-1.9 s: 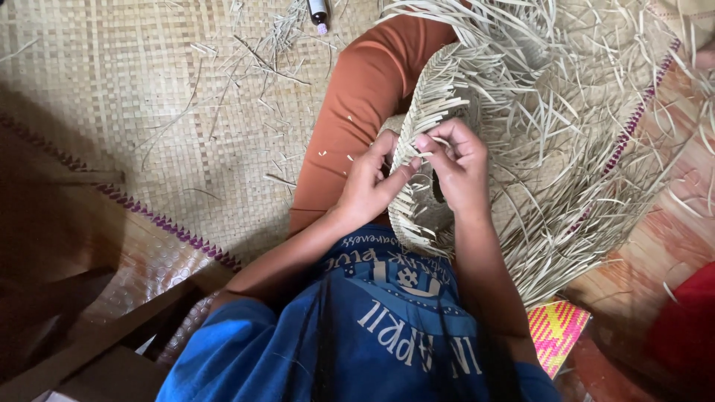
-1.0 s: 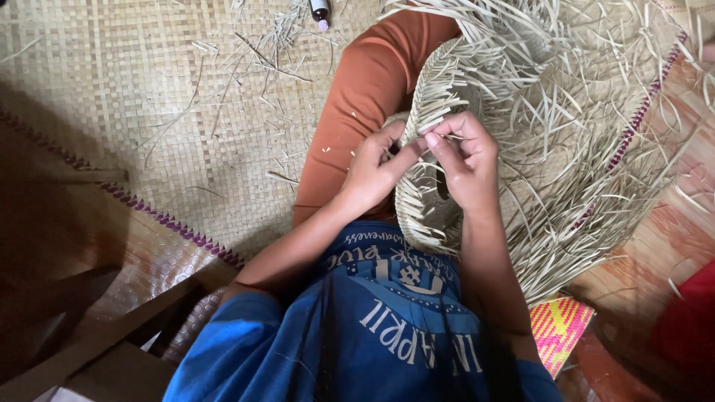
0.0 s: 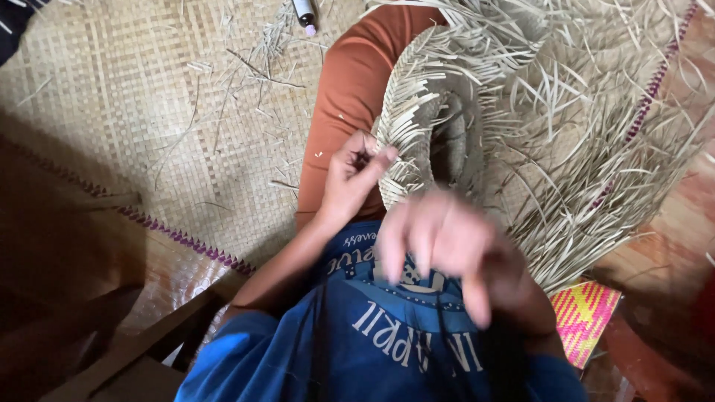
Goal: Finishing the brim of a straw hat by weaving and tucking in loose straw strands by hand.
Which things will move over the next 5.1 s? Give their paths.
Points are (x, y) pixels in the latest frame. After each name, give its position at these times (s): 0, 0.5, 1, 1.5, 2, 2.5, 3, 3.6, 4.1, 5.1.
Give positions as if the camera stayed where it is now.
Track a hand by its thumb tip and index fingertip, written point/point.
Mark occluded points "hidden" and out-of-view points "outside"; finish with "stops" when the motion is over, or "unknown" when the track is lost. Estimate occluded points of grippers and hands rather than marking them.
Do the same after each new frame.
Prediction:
woven straw hat: (431, 128) (444, 134) (434, 135) (431, 137) (426, 138) (429, 138) (430, 139) (436, 138) (438, 126) (471, 124)
left hand: (393, 154)/(385, 161) (412, 179)/(389, 164) (387, 170)/(384, 144) (394, 168)/(394, 147) (406, 170)/(388, 166) (404, 174)/(385, 157) (403, 134)/(394, 146) (399, 116)/(409, 126) (387, 109)/(386, 126) (400, 130)/(398, 130)
right hand: (463, 300)/(430, 270) (536, 326)/(513, 352) (407, 133)/(418, 115) (398, 134)/(407, 132) (398, 131)/(407, 128) (403, 120)/(410, 121) (411, 117)/(411, 119) (411, 113)/(416, 120) (402, 100)/(403, 100) (409, 121)/(414, 128)

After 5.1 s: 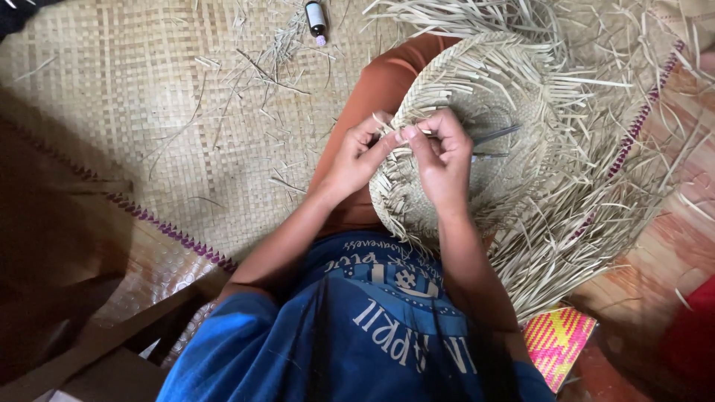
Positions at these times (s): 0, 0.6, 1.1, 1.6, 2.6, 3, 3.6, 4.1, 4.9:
woven straw hat: (469, 136) (452, 136) (447, 122) (447, 117) (444, 115) (446, 115) (452, 120) stops
left hand: (403, 135)/(400, 136) (394, 132)/(394, 132) (372, 143)/(380, 138) (379, 150)/(381, 128) (402, 156)/(388, 133) (403, 155)/(385, 133) (390, 146)/(387, 137) (392, 137)/(388, 139) (386, 163)/(381, 130)
right hand: (411, 129)/(415, 135) (410, 115)/(419, 122) (394, 121)/(403, 122) (411, 105)/(411, 116) (401, 120)/(408, 115) (398, 119)/(406, 117) (401, 121)/(407, 122) (407, 117)/(414, 119) (409, 114)/(415, 109)

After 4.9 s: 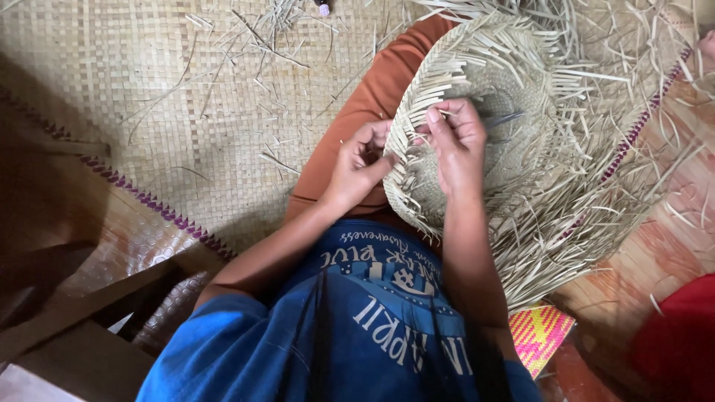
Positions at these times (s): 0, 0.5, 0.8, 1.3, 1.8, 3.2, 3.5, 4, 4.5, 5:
woven straw hat: (476, 123) (472, 124) (472, 123) (469, 119) (469, 119) (464, 118) stops
left hand: (400, 160)/(399, 125) (405, 136)/(395, 139) (392, 110)/(390, 138) (390, 108)/(394, 122) (393, 115)/(395, 127) (393, 118)/(394, 131) (392, 124)/(392, 135) stops
right hand: (430, 111)/(436, 106) (412, 124)/(417, 124) (425, 112)/(430, 116) (410, 127)/(414, 125) (416, 119)/(419, 120) (399, 129)/(410, 124) (407, 125)/(413, 123) (405, 131)/(408, 127) (408, 133)/(412, 125) (404, 138)/(404, 130)

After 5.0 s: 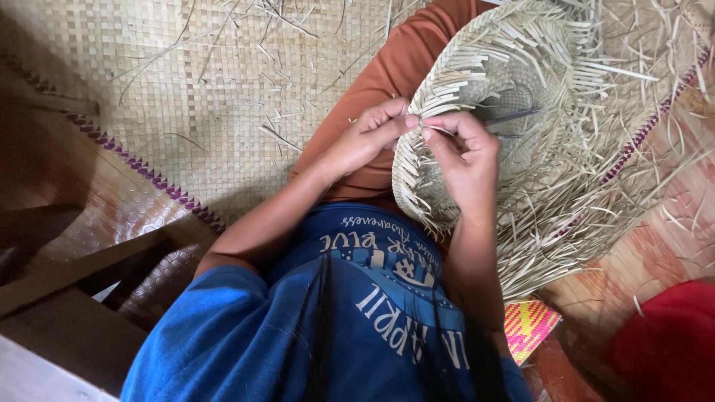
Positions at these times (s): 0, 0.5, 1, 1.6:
woven straw hat: (487, 114) (488, 115) (453, 136) (471, 165)
left hand: (414, 119)/(411, 130) (431, 129)/(423, 138) (458, 50)/(455, 50) (517, 103)/(550, 82)
right hand: (422, 132)/(424, 123) (434, 110)/(437, 116) (496, 53)/(504, 57) (551, 140)/(553, 132)

